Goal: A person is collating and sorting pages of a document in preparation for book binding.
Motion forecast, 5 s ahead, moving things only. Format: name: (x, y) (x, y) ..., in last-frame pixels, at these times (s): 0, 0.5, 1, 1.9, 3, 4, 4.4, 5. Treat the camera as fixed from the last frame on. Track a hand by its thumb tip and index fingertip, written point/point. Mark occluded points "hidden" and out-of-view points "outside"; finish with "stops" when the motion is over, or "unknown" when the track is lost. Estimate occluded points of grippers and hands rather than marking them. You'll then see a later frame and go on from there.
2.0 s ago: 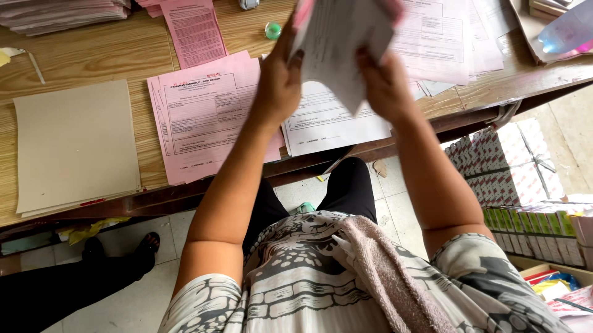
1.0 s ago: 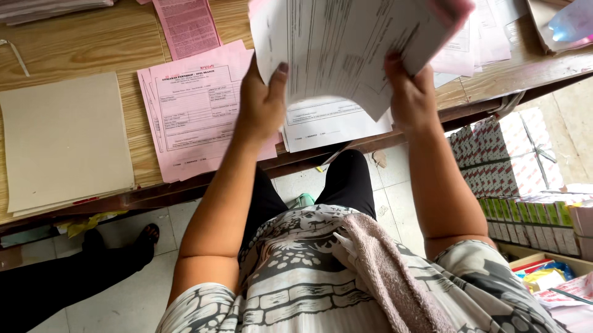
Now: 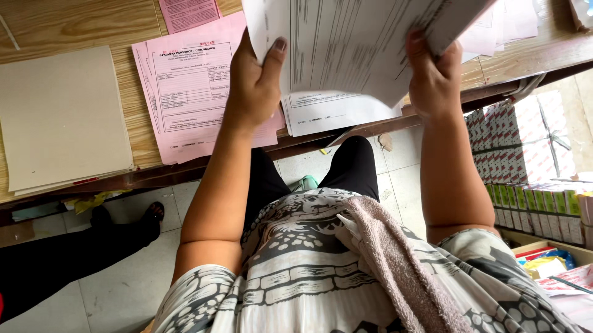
stack of pink and white forms: (350, 42) (353, 34) (359, 47) (366, 41) (366, 46) (339, 28) (338, 68) (345, 25)
left hand: (289, 42)/(290, 20) (291, 34)/outside (292, 52)/(292, 27) (311, 48)/(309, 20) (313, 52)/(300, 8) (301, 37)/(286, 21) (318, 101)/(334, 92) (275, 23)/outside
right hand: (402, 34)/(394, 43) (412, 18)/(416, 7) (411, 40)/(402, 40) (399, 51)/(394, 48) (426, 48)/(442, 8) (379, 34)/(404, 7) (389, 72)/(366, 70) (388, 49)/(379, 25)

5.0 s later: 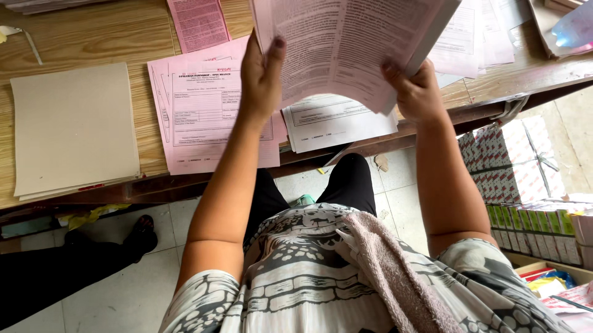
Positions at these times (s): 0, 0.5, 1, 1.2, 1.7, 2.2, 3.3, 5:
stack of pink and white forms: (343, 46) (363, 48) (367, 59) (358, 64) (351, 50) (353, 67) (364, 69) hidden
left hand: (282, 43)/(282, 18) (294, 59)/(297, 36) (321, 75)/(320, 35) (304, 73)/(303, 44) (301, 50)/(276, 11) (305, 63)/(290, 26) (319, 91)/(317, 80) (272, 45)/(271, 35)
right hand: (381, 67)/(373, 48) (409, 60)/(403, 47) (377, 80)/(372, 76) (397, 73)/(391, 57) (396, 54)/(392, 40) (400, 69)/(394, 61) (389, 79)/(393, 71) unknown

